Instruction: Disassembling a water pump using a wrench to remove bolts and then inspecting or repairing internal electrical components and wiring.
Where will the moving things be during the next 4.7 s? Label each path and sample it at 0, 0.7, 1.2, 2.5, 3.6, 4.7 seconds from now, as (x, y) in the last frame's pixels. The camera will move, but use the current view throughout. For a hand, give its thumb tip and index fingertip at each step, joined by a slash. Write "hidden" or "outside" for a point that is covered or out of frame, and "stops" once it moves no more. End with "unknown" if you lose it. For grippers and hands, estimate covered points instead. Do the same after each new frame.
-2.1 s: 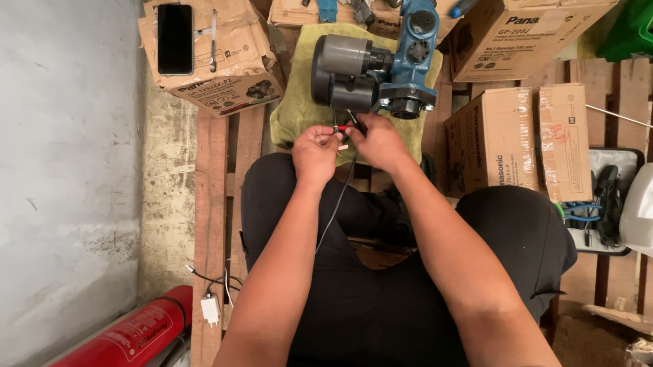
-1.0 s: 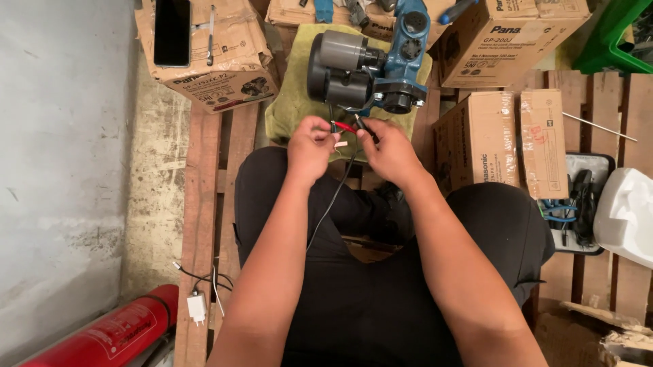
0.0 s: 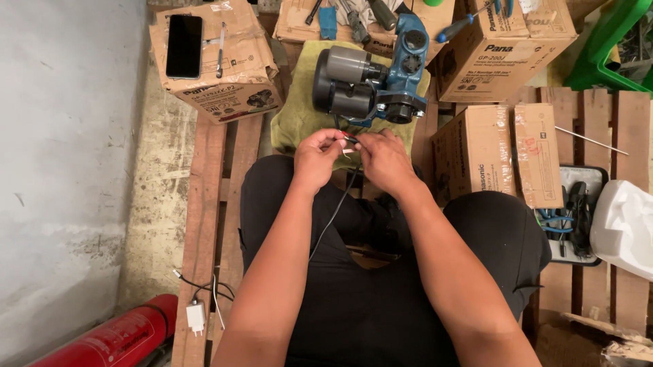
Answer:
black power cord with clips: (339, 204) (342, 220) (337, 257) (243, 328) (314, 347) outside
left hand: (342, 143)/(344, 137) (341, 153)/(337, 146) (158, 323)/(159, 318) outside outside outside
right hand: (358, 148)/(360, 151) (365, 151)/(358, 138) unknown

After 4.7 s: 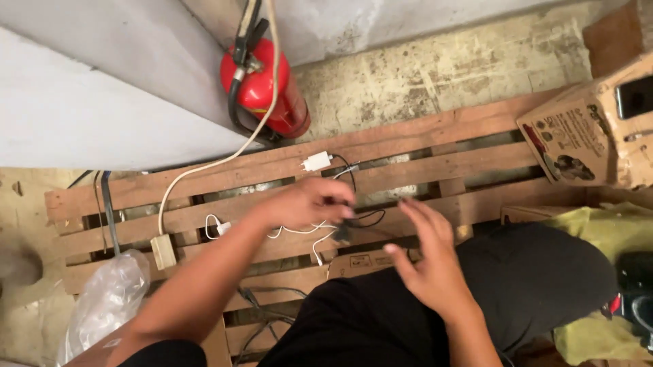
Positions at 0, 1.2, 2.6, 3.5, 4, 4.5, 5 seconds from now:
black power cord with clips: (357, 224) (456, 267) (407, 242) (413, 250) stops
beige power strip: (163, 252) (263, 233) (263, 215) stops
left hand: (350, 212)/(350, 211) (409, 120)/(390, 122) (227, 223)/(231, 216) (240, 220)/(252, 215) (235, 228)/(252, 220) (237, 224)/(249, 218) (236, 220)/(246, 209)
right hand: (390, 246)/(400, 210) (463, 232)/(420, 230) (417, 257)/(414, 246) (437, 260)/(434, 253) (433, 254)/(429, 250) stops

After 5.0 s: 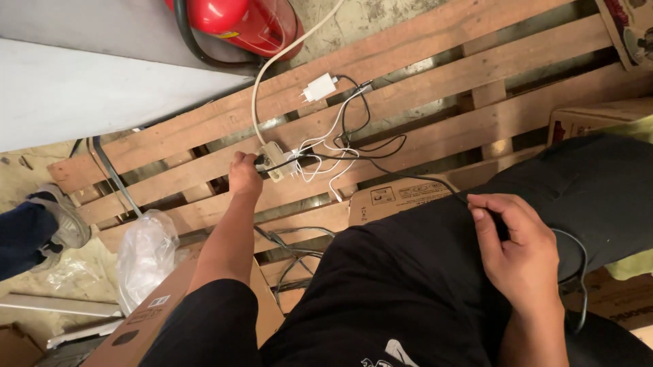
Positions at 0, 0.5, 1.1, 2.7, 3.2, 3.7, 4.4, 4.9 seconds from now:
black power cord with clips: (447, 186) (449, 182) (447, 183) (530, 213) (524, 208) (567, 221) outside outside
right hand: (479, 209)/(472, 202) (478, 208)/(470, 200) (477, 207)/(469, 201) (490, 212)/(489, 205) (488, 212)/(480, 206) (536, 247)/(531, 245) outside outside

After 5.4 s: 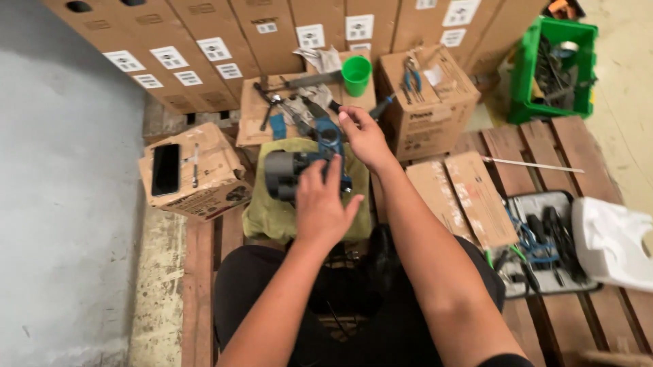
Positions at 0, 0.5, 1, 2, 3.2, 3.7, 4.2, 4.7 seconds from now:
blue water pump: (304, 168) (304, 178) (307, 181) (282, 172) (288, 171) stops
ratchet wrench: (293, 114) (293, 114) (293, 114) (293, 114) (293, 114) (293, 114) (288, 109) (296, 87)
left hand: (358, 199)/(337, 159) (337, 203)/(329, 196) (284, 181)/(264, 167) (252, 169)/(238, 161) (248, 198)/(228, 179) (275, 232)/(255, 211) (278, 230)/(255, 213) (280, 225)/(256, 210)
right hand: (343, 115)/(343, 109) (313, 134)/(309, 135) (285, 127)/(305, 128) (333, 173)/(332, 158) (493, 266)/(493, 268) (334, 137)/(337, 138) (299, 128)/(300, 122) (283, 110)/(297, 99)

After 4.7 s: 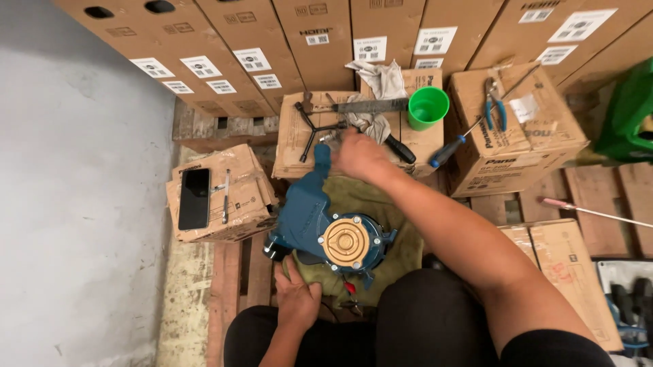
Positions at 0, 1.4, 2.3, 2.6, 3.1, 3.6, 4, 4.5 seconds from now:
blue water pump: (330, 231) (330, 231) (339, 239) (339, 241) (336, 241) (333, 231) (335, 228) (332, 234)
ratchet wrench: (349, 133) (460, 196) (390, 253) (371, 274) (363, 285) (343, 283) (346, 279) (379, 277)
left hand: (315, 281)/(288, 257) (286, 303)/(264, 289) (332, 222)/(346, 205) (335, 222)/(348, 206) (346, 226)/(348, 199) (355, 225)/(351, 219) (350, 230)/(343, 227) (366, 267)/(349, 224)
right hand: (330, 157)/(347, 140) (460, 218)/(466, 203) (401, 259)/(401, 238) (376, 287)/(379, 258) (357, 284)/(362, 288) (327, 280)/(329, 285) (326, 280)/(334, 284) (363, 282)/(358, 285)

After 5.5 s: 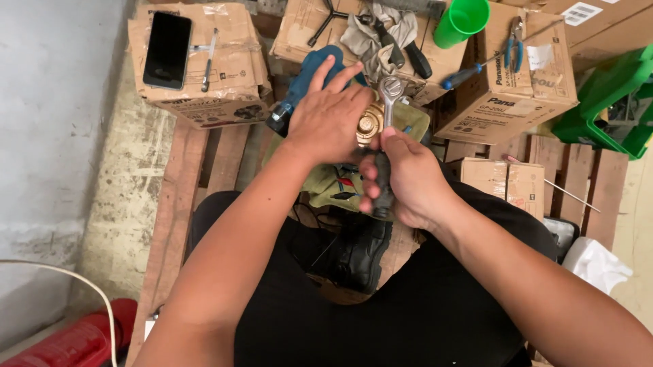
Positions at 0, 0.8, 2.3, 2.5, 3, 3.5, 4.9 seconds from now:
ratchet wrench: (386, 138) (399, 127) (404, 121) (404, 120) (425, 134) (428, 130) (371, 149)
left hand: (357, 139)/(366, 107) (383, 147)/(364, 99) (292, 91)/(285, 69) (292, 88)/(285, 68) (299, 85)/(300, 72) (300, 77)/(301, 99) (303, 99)/(291, 108)
right hand: (384, 129)/(373, 147) (388, 123)/(389, 144) (392, 112)/(399, 143) (397, 118)/(408, 150) (419, 144)/(434, 163) (420, 133)/(446, 150) (363, 168)/(367, 163)

